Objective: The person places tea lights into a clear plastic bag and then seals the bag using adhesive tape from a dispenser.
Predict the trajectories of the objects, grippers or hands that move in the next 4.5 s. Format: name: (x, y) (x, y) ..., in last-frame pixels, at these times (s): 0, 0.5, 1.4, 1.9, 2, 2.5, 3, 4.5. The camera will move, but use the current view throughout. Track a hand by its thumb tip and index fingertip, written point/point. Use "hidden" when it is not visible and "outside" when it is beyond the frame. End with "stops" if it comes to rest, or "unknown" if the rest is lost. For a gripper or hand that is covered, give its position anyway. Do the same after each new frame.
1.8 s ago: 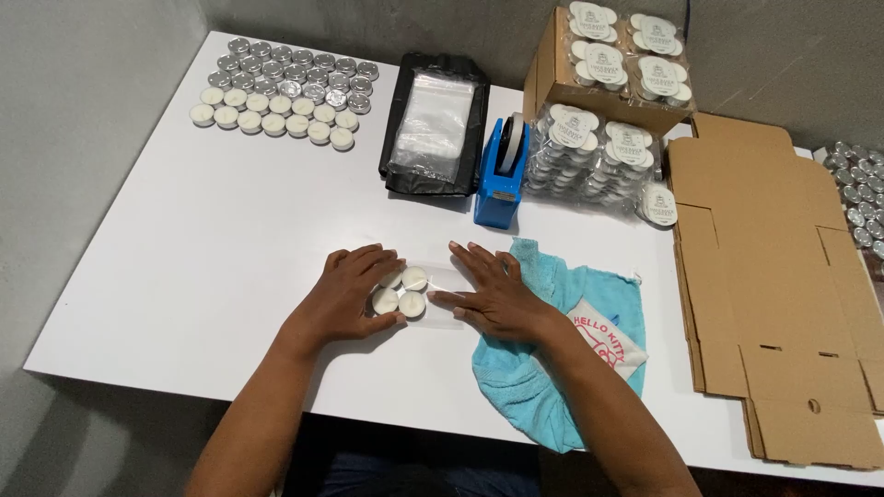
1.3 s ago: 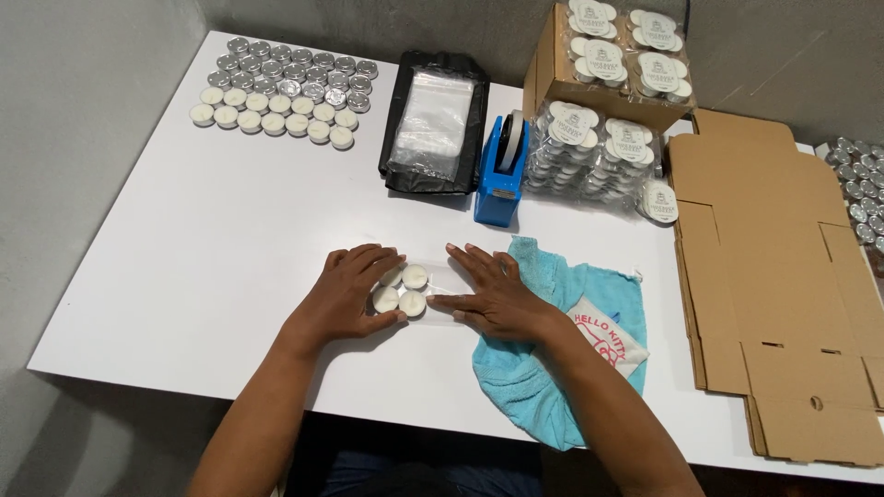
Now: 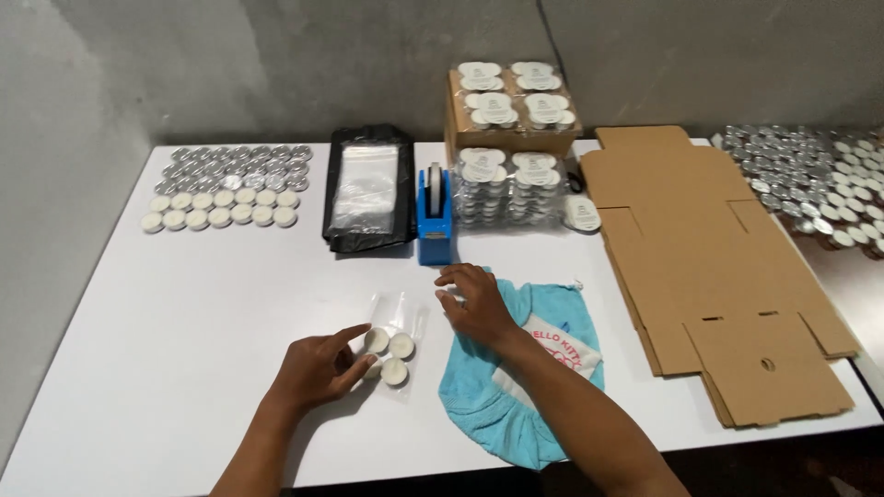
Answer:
clear plastic bag with four tea lights: (391, 348) (380, 355) (380, 355) (380, 355) (380, 355) (380, 355) (380, 355) (355, 358)
white printed paper label: (581, 213) (581, 213) (576, 205) (578, 209) (579, 209) (588, 199) (590, 172) (484, 233)
white printed paper label: hidden hidden hidden hidden hidden (585, 205) (577, 187) (574, 213)
left hand: (371, 361)/(369, 329) (373, 300)/(386, 282) (356, 319)/(356, 317) (357, 316)/(358, 313) (355, 313)/(355, 315) (346, 303)/(355, 306) (346, 296)/(352, 297) (357, 393)/(328, 354)
right hand: (441, 295)/(438, 286) (597, 227)/(591, 229) (560, 208)/(587, 206) (573, 211)/(591, 210) (573, 211)/(589, 210) (593, 196)/(598, 190) (588, 177)/(600, 158) (500, 226)/(499, 219)

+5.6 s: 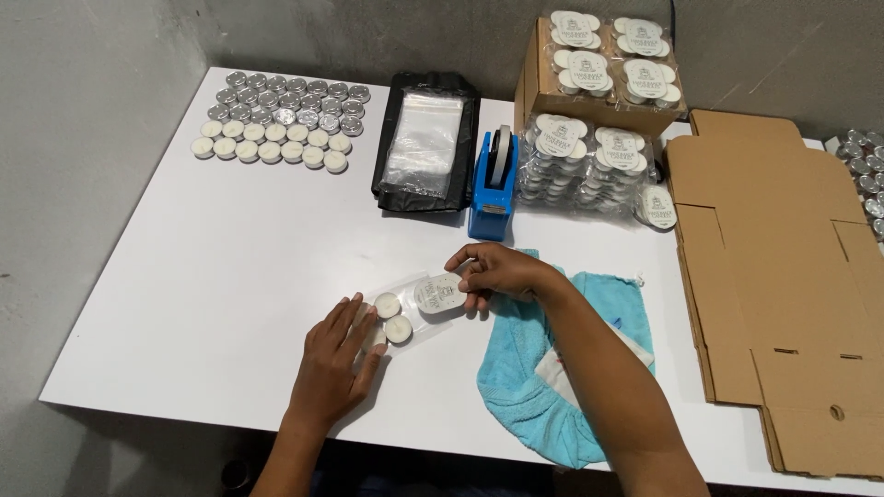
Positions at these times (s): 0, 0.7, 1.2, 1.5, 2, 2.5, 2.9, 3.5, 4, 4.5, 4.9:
clear plastic bag with four tea lights: (396, 316) (389, 318) (391, 318) (392, 316) (388, 318) (387, 318) (387, 319) (390, 317) (424, 321) (425, 325) (430, 315)
white printed paper label: (441, 293) (404, 307) (397, 312) (396, 312) (389, 312) (388, 312) (386, 315) (388, 314) (421, 323) (422, 325) (426, 316)
left hand: (380, 348)/(373, 310) (379, 348)/(367, 317) (386, 351)/(370, 320) (385, 351)/(373, 330) (386, 352)/(373, 331) (387, 353)/(373, 330) (387, 352)/(373, 331) (391, 353)/(375, 332) (439, 362)/(427, 333) (404, 283)/(397, 283) (404, 289)/(399, 292)
right hand: (462, 287)/(447, 274) (427, 299)/(429, 284) (415, 308)/(434, 283) (424, 293)/(436, 280) (430, 289)/(426, 272) (429, 290)/(421, 271) (429, 294)/(419, 274) (441, 304)/(434, 265) (458, 267)/(465, 269) (454, 294)/(455, 300) (454, 279)/(453, 281)

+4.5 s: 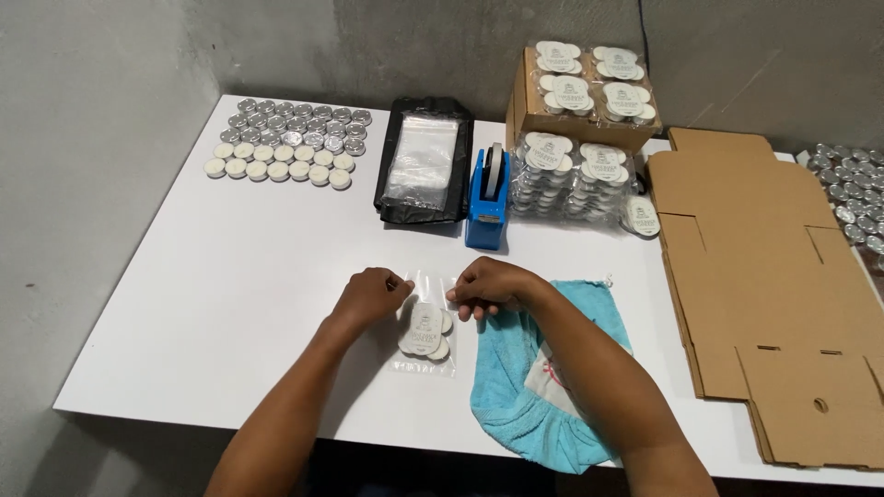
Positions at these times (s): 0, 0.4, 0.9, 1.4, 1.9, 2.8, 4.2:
clear plastic bag with four tea lights: (427, 327) (432, 317) (429, 316) (429, 310) (433, 307) (433, 272) (430, 297)
white printed paper label: (424, 327) (428, 318) (426, 318) (426, 312) (429, 308) hidden hidden
left hand: (407, 287)/(399, 289) (407, 293)/(402, 297) (404, 292)/(402, 293) (406, 291)/(404, 289) (407, 281)/(406, 282) (409, 243)/(409, 242) (410, 308)/(416, 303)
right hand: (453, 296)/(455, 303) (454, 282)/(452, 285) (449, 283)/(449, 287) (449, 275)/(449, 277) (457, 273)/(454, 272) (464, 238)/(461, 234) (459, 309)/(452, 279)

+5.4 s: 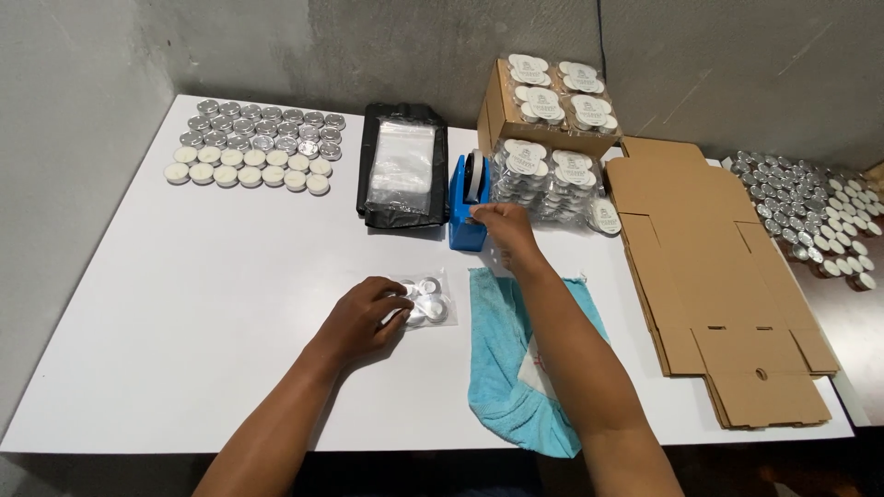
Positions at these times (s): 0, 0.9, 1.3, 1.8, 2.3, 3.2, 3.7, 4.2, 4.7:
clear plastic bag with four tea lights: (420, 300) (420, 300) (421, 300) (422, 300) (420, 299) (413, 299) (415, 302) (424, 298) (439, 284)
piece of clear adhesive tape: hidden (473, 223) (473, 232) (473, 236) (463, 258) (416, 288) hidden hidden hidden
left hand: (407, 313)/(408, 306) (408, 312)/(409, 306) (409, 313)/(410, 306) (408, 314)/(410, 308) (406, 310)/(409, 304) (407, 309)/(408, 304) (411, 326)/(408, 306) (407, 320)/(410, 300) (418, 288)/(417, 268)
right hand: (476, 209)/(474, 208) (475, 227)/(496, 220) (472, 235)/(494, 230) (473, 241)/(489, 239) (468, 261)/(468, 253) (423, 289)/(420, 283) (427, 291)/(420, 288) (435, 326)/(427, 291) (456, 293)/(443, 276)

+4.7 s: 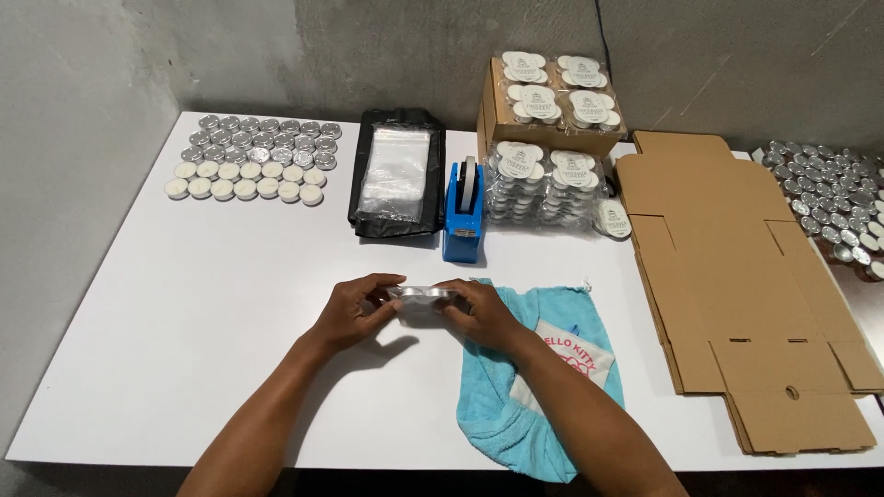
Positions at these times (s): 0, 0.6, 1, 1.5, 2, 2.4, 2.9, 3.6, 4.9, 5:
clear plastic bag with four tea lights: (421, 300) (420, 302) (431, 293) (491, 236) (580, 175) (579, 168) stops
white printed paper label: hidden (418, 301) (429, 292) (489, 235) (579, 172) (578, 165) stops
left hand: (400, 304)/(401, 282) (397, 302)/(394, 284) (394, 300)/(393, 283) (395, 298)/(397, 289) (394, 298)/(398, 290) (394, 300)/(399, 290) (394, 296)/(399, 287) (371, 287)/(363, 279) (323, 198)/(306, 192) (323, 198)/(304, 190)
right hand: (444, 307)/(430, 290) (434, 305)/(433, 298) (448, 290)/(449, 289) (511, 238)/(509, 247) (602, 173)/(599, 182) (601, 166)/(603, 175) (601, 164)/(624, 160) (452, 324)/(453, 321) (444, 321)/(445, 304) (446, 319)/(444, 303)

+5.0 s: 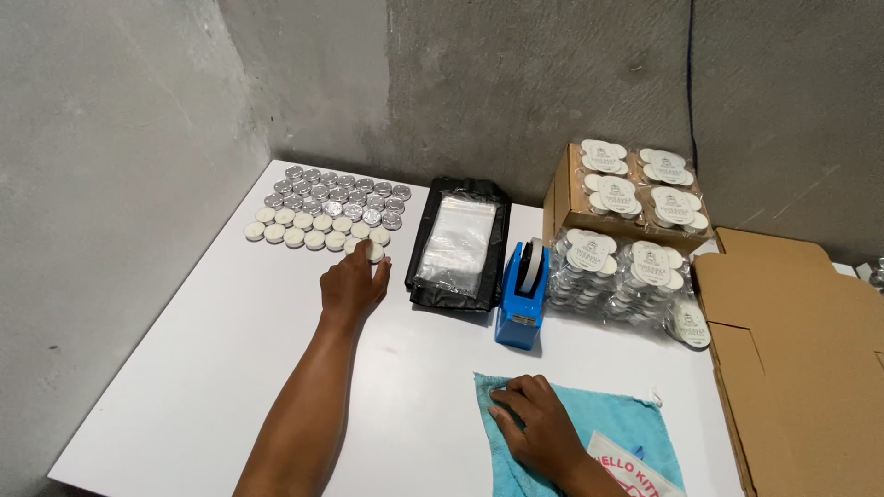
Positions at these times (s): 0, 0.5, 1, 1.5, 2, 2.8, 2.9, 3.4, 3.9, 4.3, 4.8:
white tea light: (374, 253) (377, 262) (395, 307) (458, 375) (465, 373) (476, 370) (479, 372) (491, 371) (490, 365) (490, 369) hidden
turquoise Hello Kitty cloth: (583, 453) (583, 453) (583, 453) (583, 453) (577, 472) stops
left hand: (384, 261)/(368, 249) (385, 271)/(371, 258) (401, 315)/(391, 298) (463, 388)/(462, 365) (482, 396)/(492, 382) (486, 386)/(486, 361) (486, 382)/(485, 360) (487, 372)/(495, 353) (489, 366)/(492, 346) (495, 366)/(492, 357) (496, 390)/(506, 386)
right hand: (491, 412)/(490, 392) (493, 411)/(496, 385) (496, 397)/(508, 370) (496, 395)/(491, 375) (495, 390)/(484, 373) (505, 384)/(494, 361) (505, 385)/(493, 363) (494, 388)/(496, 360) (504, 379)/(499, 360) (504, 380)/(502, 362) (508, 393)/(502, 370)

